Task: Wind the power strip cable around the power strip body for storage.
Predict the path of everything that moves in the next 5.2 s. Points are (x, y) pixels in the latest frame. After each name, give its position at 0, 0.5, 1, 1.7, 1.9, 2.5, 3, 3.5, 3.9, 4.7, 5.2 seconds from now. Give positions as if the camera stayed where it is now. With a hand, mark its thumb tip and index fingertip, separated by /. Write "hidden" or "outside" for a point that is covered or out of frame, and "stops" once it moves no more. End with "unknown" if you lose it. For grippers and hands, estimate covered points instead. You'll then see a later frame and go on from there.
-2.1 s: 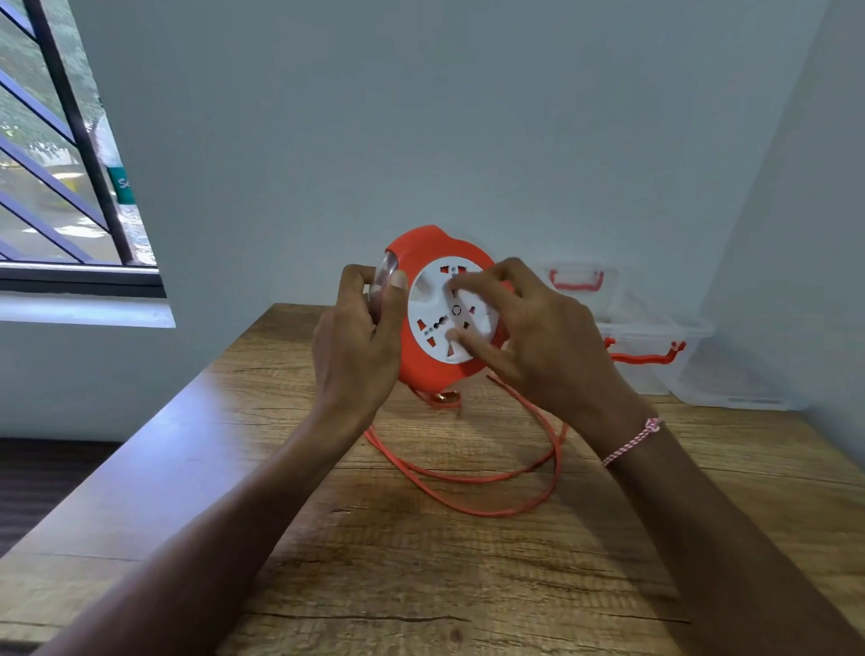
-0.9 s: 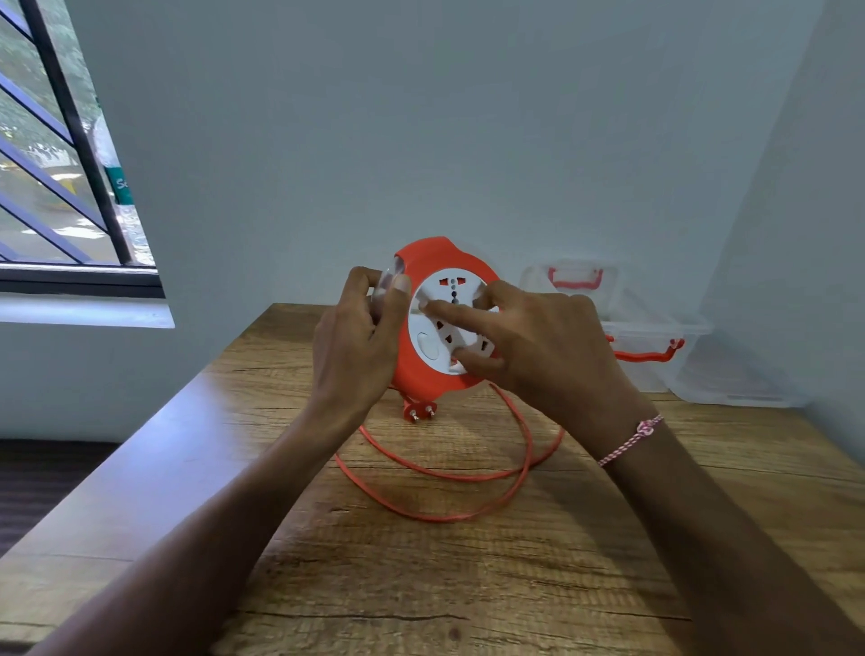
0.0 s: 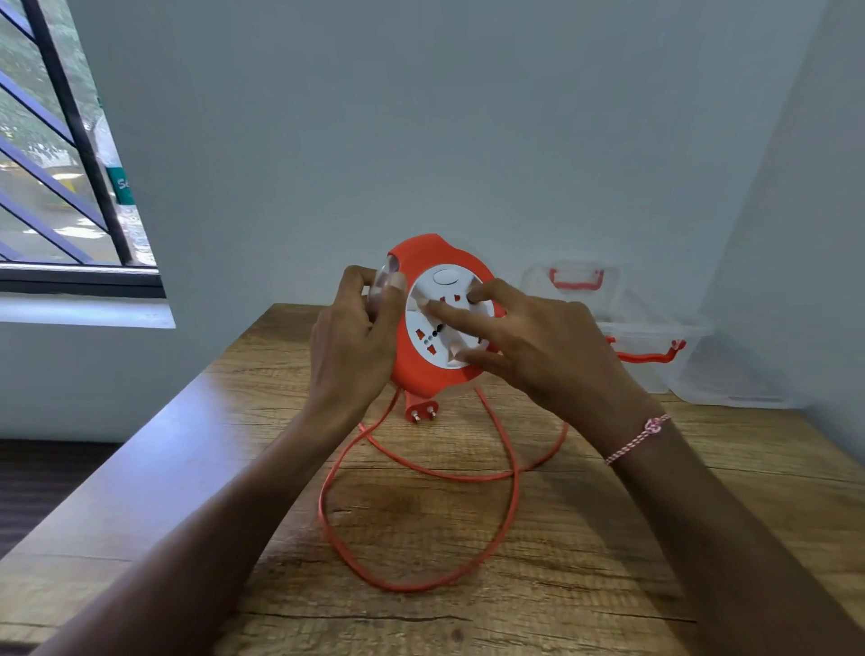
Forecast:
left hand: (395, 275)/(389, 284) (410, 279)/(400, 287) (396, 275)/(388, 285) (397, 271)/(386, 287) (400, 273)/(391, 286) (398, 269)/(386, 282) (411, 279)/(396, 292) (394, 271)/(383, 282) (402, 272)/(393, 287) (393, 272)/(383, 281) (417, 279)/(400, 284)
right hand: (458, 351)/(439, 294) (446, 291)/(484, 295) (454, 348)/(440, 297) (451, 339)/(437, 283) (452, 347)/(440, 288) (456, 328)/(448, 277) (435, 344)/(458, 282) (452, 329)/(448, 278) (442, 346)/(449, 283) (462, 355)/(433, 293) (442, 300)/(483, 289)

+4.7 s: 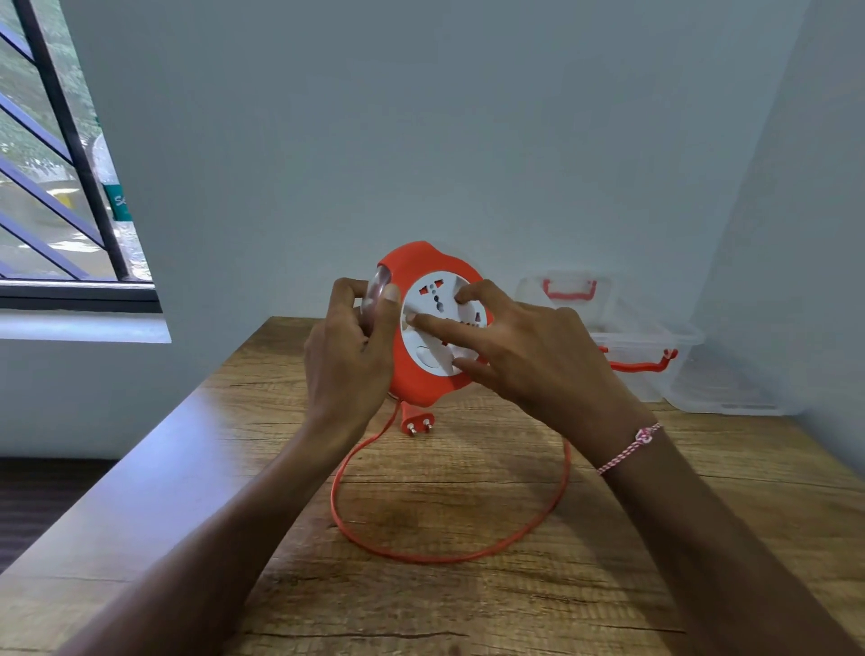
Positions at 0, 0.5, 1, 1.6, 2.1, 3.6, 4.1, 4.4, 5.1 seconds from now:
orange and white power strip reel with cable: (437, 323) (453, 332) (441, 328) (449, 328) (446, 331) (455, 334) (432, 316) (446, 327) (433, 313)
left hand: (387, 286)/(378, 295) (411, 293)/(394, 298) (392, 284)/(382, 295) (406, 290)/(393, 296) (404, 288)/(392, 301) (414, 296)/(397, 303) (378, 283)/(367, 291) (401, 289)/(385, 292) (382, 284)/(367, 286)
right hand: (456, 367)/(427, 306) (435, 314)/(476, 302) (453, 364)/(429, 303) (449, 306)/(489, 296) (437, 363)/(446, 299) (440, 309)/(481, 314) (444, 350)/(441, 294) (432, 361)/(440, 293) (443, 335)/(456, 285)

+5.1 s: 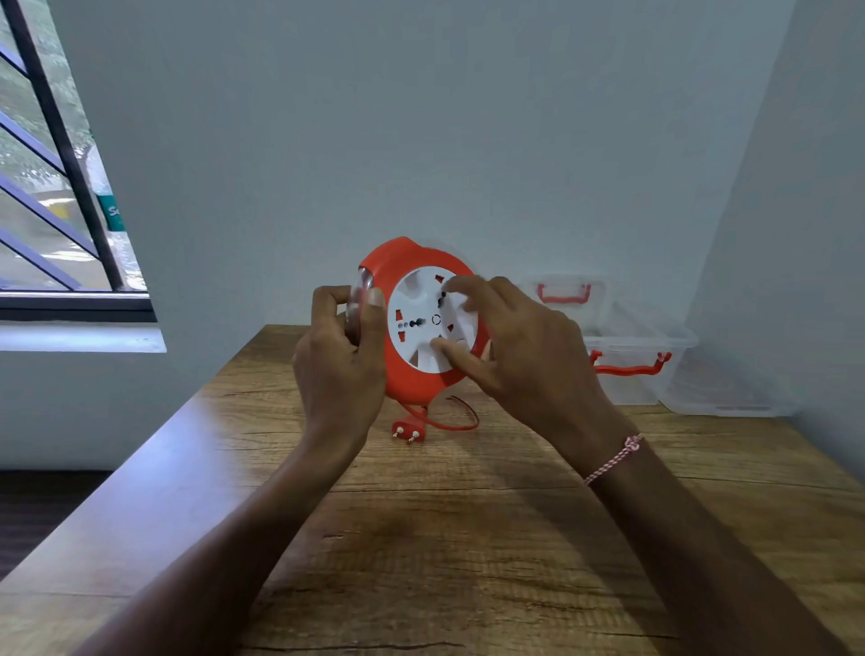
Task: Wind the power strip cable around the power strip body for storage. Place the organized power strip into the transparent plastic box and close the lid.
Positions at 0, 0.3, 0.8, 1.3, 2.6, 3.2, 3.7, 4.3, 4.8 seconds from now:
orange and white power strip reel with cable: (426, 321) (438, 332) (442, 332) (436, 332) (446, 334) (409, 314) (391, 294) (384, 292) (384, 251)
clear plastic box with red handles: (605, 342) (605, 342) (605, 342) (605, 342) (605, 342) (605, 342) (605, 342) (605, 342) (596, 297)
left hand: (374, 293)/(360, 294) (387, 299)/(374, 298) (395, 300)/(375, 301) (384, 299)/(375, 302) (400, 307)/(381, 306) (336, 292)/(352, 318) (337, 297)/(359, 308) (341, 295)/(361, 314) (349, 256)/(359, 272)
right hand: (436, 342)/(448, 292) (427, 361)/(441, 297) (442, 310)/(477, 300) (435, 364)/(431, 300) (441, 303)/(475, 313) (487, 298)/(478, 332) (416, 361)/(413, 378) (487, 332)/(490, 323) (549, 334)/(558, 327)

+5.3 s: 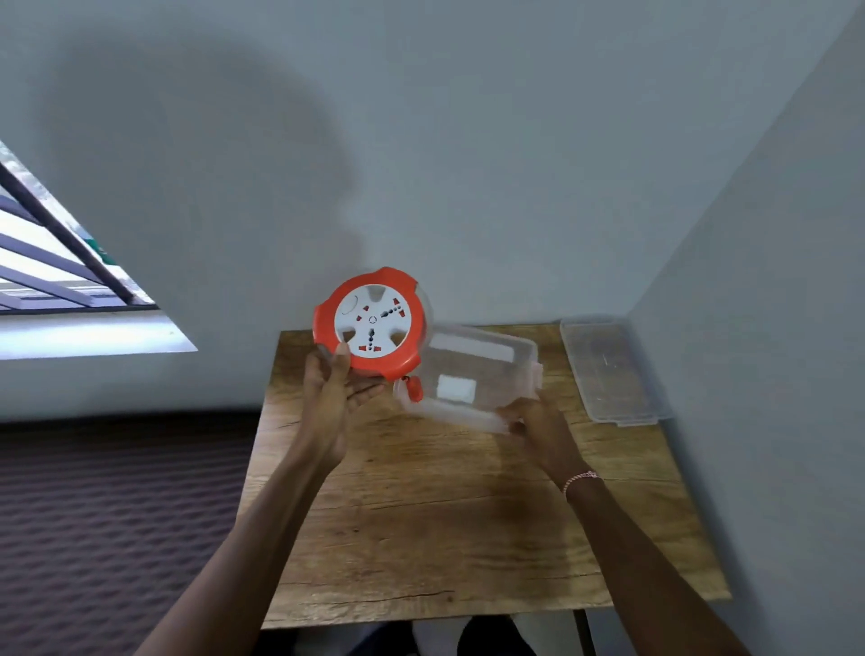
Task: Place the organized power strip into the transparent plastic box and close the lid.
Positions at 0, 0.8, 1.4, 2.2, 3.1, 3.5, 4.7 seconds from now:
orange and white power strip reel with cable: (372, 322) (379, 324) (407, 346) (414, 405) (413, 425) stops
clear plastic box with red handles: (470, 379) (418, 414) stops
left hand: (344, 346)/(347, 341) (352, 337)/(351, 332) (374, 355)/(372, 344) (385, 402)/(375, 383) (378, 399)/(370, 389) (449, 473)/(448, 473) (573, 383)/(569, 389)
right hand: (511, 434)/(499, 413) (467, 451)/(464, 432) (443, 386)/(434, 382) (450, 419)/(450, 394) (457, 417)/(456, 411) (542, 412)/(536, 411) (642, 433)/(636, 434)

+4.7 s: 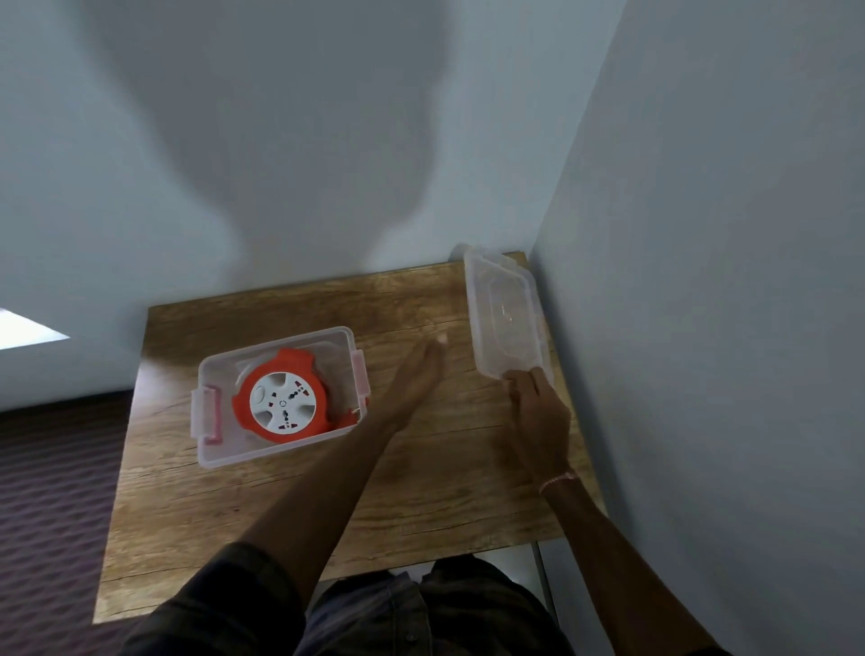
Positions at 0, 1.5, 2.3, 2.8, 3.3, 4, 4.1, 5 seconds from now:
orange and white power strip reel with cable: (283, 400) (283, 400) (283, 400) (278, 398) (287, 392) (285, 376) (285, 362) (288, 305)
clear plastic box with red handles: (280, 398) (280, 398) (281, 397) (278, 398) (288, 391) (288, 375) (289, 359) (294, 302)
clear plastic lid: (506, 315) (268, 394) (275, 395) (272, 395) (283, 388) (284, 372) (286, 356) (291, 296)
left hand: (439, 336)/(446, 340) (175, 395)/(178, 390) (190, 407)/(213, 413) (186, 404)/(192, 422) (201, 389)/(204, 415) (216, 374)/(220, 386) (218, 362)/(223, 372) (295, 384)/(261, 339)
right hand: (514, 382)/(513, 382) (363, 359)/(364, 345) (362, 362)/(350, 364) (365, 360)/(363, 368) (376, 357)/(372, 369) (361, 345)/(364, 346) (362, 334)/(365, 337) (321, 376)/(334, 326)

